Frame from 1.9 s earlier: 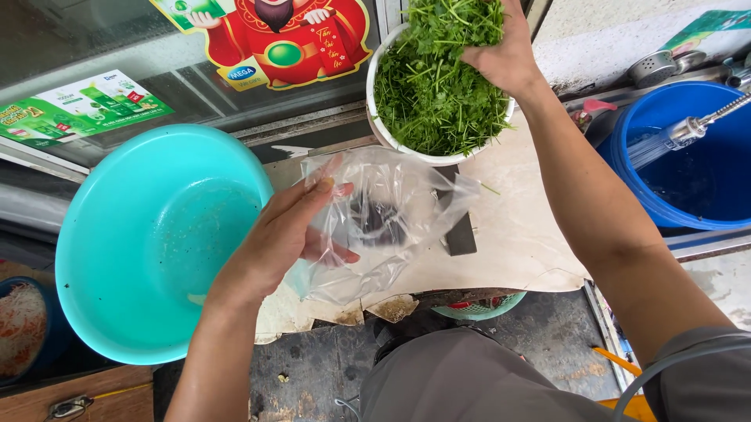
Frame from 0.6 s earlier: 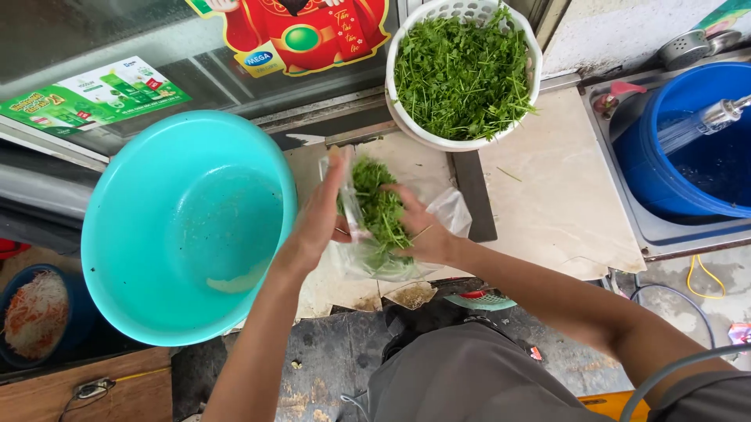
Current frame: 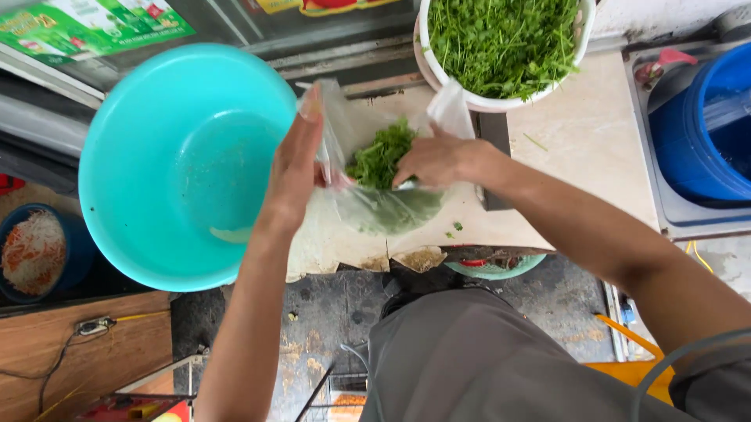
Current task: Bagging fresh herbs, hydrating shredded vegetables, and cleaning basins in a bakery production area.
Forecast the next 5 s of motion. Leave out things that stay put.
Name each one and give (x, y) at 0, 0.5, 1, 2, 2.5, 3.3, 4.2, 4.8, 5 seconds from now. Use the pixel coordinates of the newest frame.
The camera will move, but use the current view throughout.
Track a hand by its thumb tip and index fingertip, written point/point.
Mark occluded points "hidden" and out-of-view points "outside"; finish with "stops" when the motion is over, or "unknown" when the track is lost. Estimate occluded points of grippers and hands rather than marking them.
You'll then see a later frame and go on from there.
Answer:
clear plastic bag: (387, 164) (373, 153) (407, 153) (416, 156) (422, 161) (410, 162) (395, 168) (377, 169) (372, 173)
handful of green herbs: (381, 158) (381, 146) (400, 158) (400, 158) (400, 158) (400, 158) (400, 158) hidden hidden
handful of green herbs: hidden hidden hidden hidden (531, 33) (532, 6) outside (382, 147) (372, 148)
left hand: (303, 108)/(312, 82) (332, 136)/(315, 92) (362, 142)/(352, 96) (367, 146)/(343, 103) (373, 147)/(348, 103) (365, 141)/(345, 101) (317, 114)/(332, 92) (293, 120)/(300, 100) (278, 134)/(288, 103)
right hand: (425, 193)/(391, 188) (426, 127)/(411, 115) (457, 235)/(447, 227) (512, 93)/outside (518, 63)/(509, 2) (536, 24)/outside outside (353, 187)/(361, 131) (359, 214)/(344, 175)

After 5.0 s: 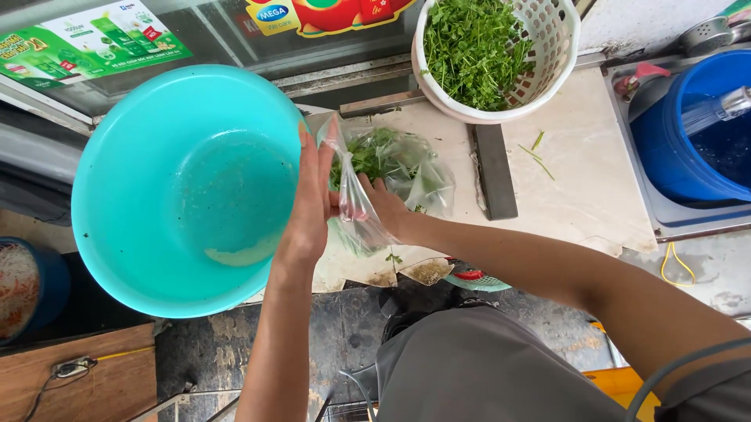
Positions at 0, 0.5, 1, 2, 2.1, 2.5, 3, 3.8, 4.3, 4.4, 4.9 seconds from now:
clear plastic bag: (387, 182) (373, 199) (386, 196) (368, 266) (371, 260) (375, 243) (411, 225) (433, 210) (397, 219) (392, 217) (401, 215)
handful of green herbs: (373, 162) (362, 189) (378, 194) (367, 269) (371, 262) (381, 236) (412, 219) (428, 210) (395, 220) (385, 220) (395, 207)
left hand: (298, 143)/(300, 116) (296, 169)/(304, 136) (322, 190)/(310, 150) (229, 235)/(220, 172) (239, 245)/(234, 178) (257, 244)/(243, 192) (318, 212)/(310, 165) (357, 201)/(349, 176) (324, 228)/(322, 200) (327, 227)/(323, 199) (347, 205)/(332, 176)
right hand: (362, 228)/(347, 189) (380, 242)/(356, 209) (436, 202)/(424, 190) (530, 156)/(532, 150) (533, 157)/(528, 154) (553, 167)/(545, 161) (562, 121)/(564, 112) (544, 142)/(540, 127) (395, 135)/(385, 133) (394, 132)/(388, 132) (392, 153)/(381, 146)

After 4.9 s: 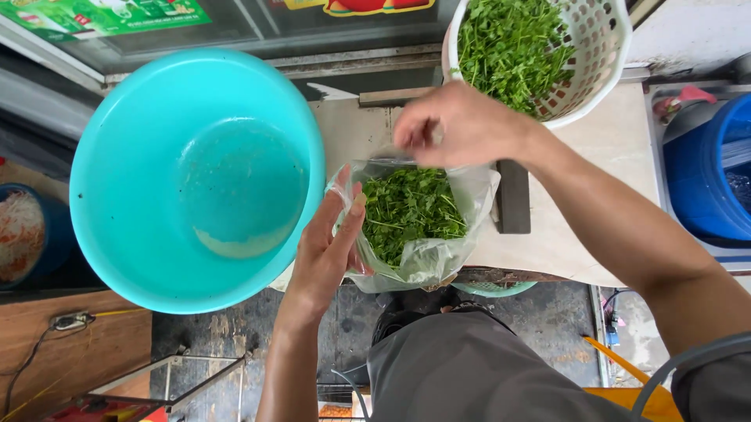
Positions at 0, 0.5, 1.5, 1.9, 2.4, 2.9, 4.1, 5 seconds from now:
clear plastic bag: (417, 223) (413, 236) (422, 158) (422, 159) (433, 168) (433, 167) (437, 152) (407, 155)
handful of green herbs: (411, 213) (412, 230) (418, 157) (419, 162) (420, 170) (420, 168) (424, 152) hidden
handful of green herbs: (510, 53) (510, 53) (510, 53) (510, 53) (507, 50) (506, 59) (554, 13) (396, 142)
left hand: (361, 207)/(347, 172) (396, 289)/(394, 245) (376, 140)/(328, 78) (353, 182)/(351, 134) (359, 187)/(352, 136) (362, 180)/(346, 135) (350, 104)/(345, 77) (312, 105)/(323, 78)
right hand: (413, 153)/(403, 144) (400, 140)/(390, 134) (517, 200)/(487, 126) (498, 138)/(482, 100) (481, 107)/(487, 9) (479, 104)/(475, 27) (551, 34)/outside (421, 179)/(368, 153)

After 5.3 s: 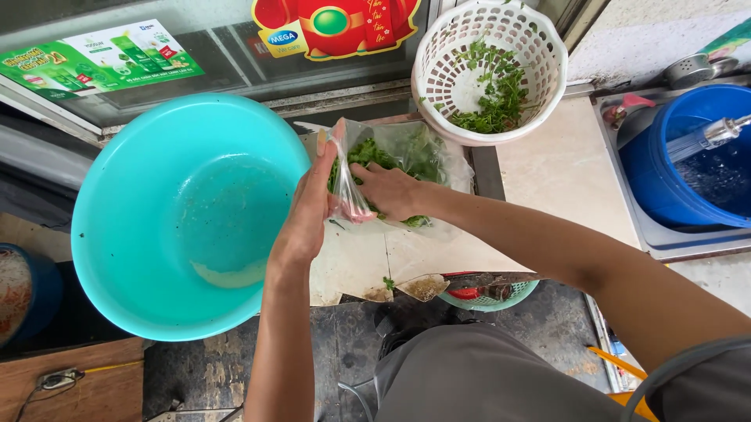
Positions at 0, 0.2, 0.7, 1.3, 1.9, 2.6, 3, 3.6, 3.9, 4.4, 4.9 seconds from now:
clear plastic bag: (393, 173) (390, 173) (388, 174) (383, 173) (388, 177) (375, 167) (373, 176) (394, 183) stops
white plastic colander: (489, 70) (489, 70) (489, 70) (489, 70) (489, 70) (489, 70) (489, 70) (489, 70) (488, 73) outside (355, 55)
handful of green herbs: (375, 170) (375, 179) (375, 180) (375, 180) (384, 169) (391, 168) stops
small clump of herb leaves: (495, 94) (495, 94) (495, 94) (495, 94) (495, 94) (495, 94) (495, 94) (495, 94) (495, 94) outside (385, 98)
left hand: (320, 148)/(336, 129) (330, 153)/(320, 124) (330, 156)/(313, 126) (337, 149)/(317, 119) (347, 167)/(323, 162) (482, 149)/(468, 137) (496, 193)/(475, 172) (460, 116)/(438, 119) (431, 84)/(406, 85) outside (274, 131)/(256, 96)
right hand: (389, 220)/(348, 196) (385, 223)/(345, 184) (417, 95)/(406, 86) (427, 186)/(431, 188) (493, 108)/(487, 104) (505, 124)/(503, 129) (422, 134)/(420, 119) (490, 78)/(488, 79) (543, 92)/(561, 88) (578, 6)/outside (460, 16)/outside

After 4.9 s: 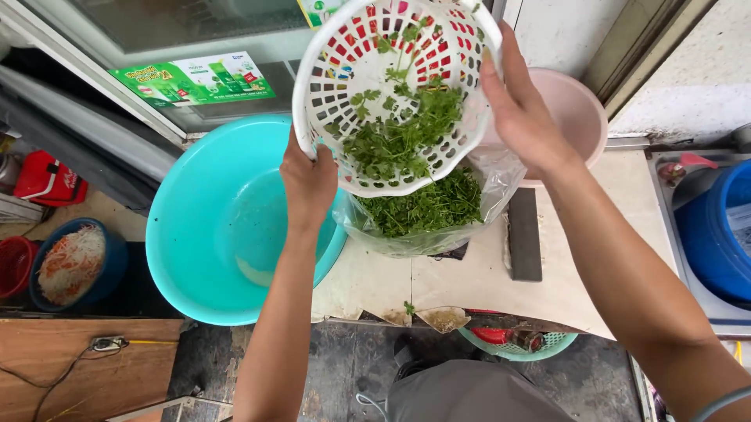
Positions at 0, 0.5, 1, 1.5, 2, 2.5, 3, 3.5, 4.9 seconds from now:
white plastic colander: (397, 91) (387, 100) (436, 86) (432, 95) (424, 100) (413, 100) (421, 102) (427, 77) (703, 244)
small clump of herb leaves: (405, 131) (393, 148) (448, 130) (415, 154) (392, 198) (412, 211) (412, 211) hidden hidden
left hand: (320, 149)/(310, 118) (310, 155)/(287, 103) (337, 151)/(319, 100) (344, 162)/(325, 107) (337, 167)/(317, 114) (323, 155)/(300, 106) (328, 165)/(304, 119) (363, 136)/(341, 99) (534, 256)/(542, 238)
right hand: (490, 66)/(509, 25) (475, 67)/(494, 27) (387, 141)/(390, 125) (408, 130)/(429, 108) (405, 196)/(397, 180) (403, 141)/(403, 129) (406, 155)/(403, 137) (489, 183)/(485, 169) outside/(727, 284)

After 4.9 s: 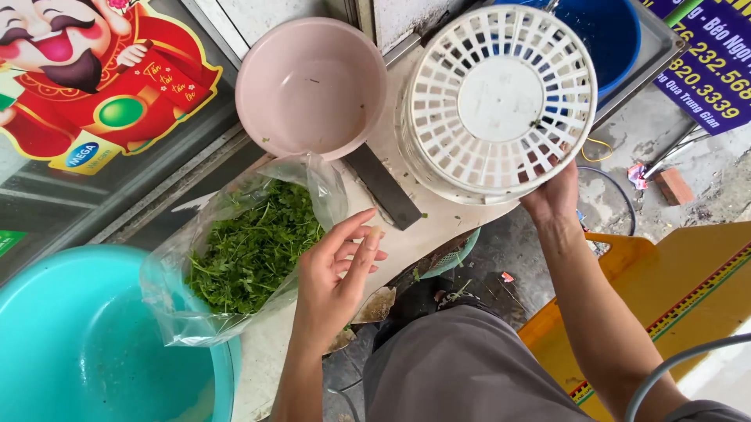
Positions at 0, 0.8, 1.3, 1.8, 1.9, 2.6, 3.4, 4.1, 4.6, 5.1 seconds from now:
clear plastic bag: (246, 252) (246, 252) (246, 252) (246, 252) (246, 252) (246, 252) (246, 252) (264, 249) (250, 247) (292, 259)
white plastic colander: (499, 103) (299, 84) (310, 90) stops
left hand: (376, 241)/(374, 213) (241, 298)/(237, 278) (425, 241)/(416, 231) (433, 222)/(429, 213) (433, 217)/(431, 210) (430, 185)/(431, 180) (205, 284)/(187, 265) (183, 284)/(192, 263) (188, 290)/(157, 252) (237, 264)/(230, 232)
right hand: (564, 137)/(530, 125) (321, 149)/(319, 118) (437, 159)/(412, 150) (438, 159)/(428, 158) (428, 147)/(417, 146) (449, 176)/(443, 175) (264, 202)/(262, 180) (323, 146)/(321, 133) (295, 152)/(293, 157) (318, 183)/(291, 128)

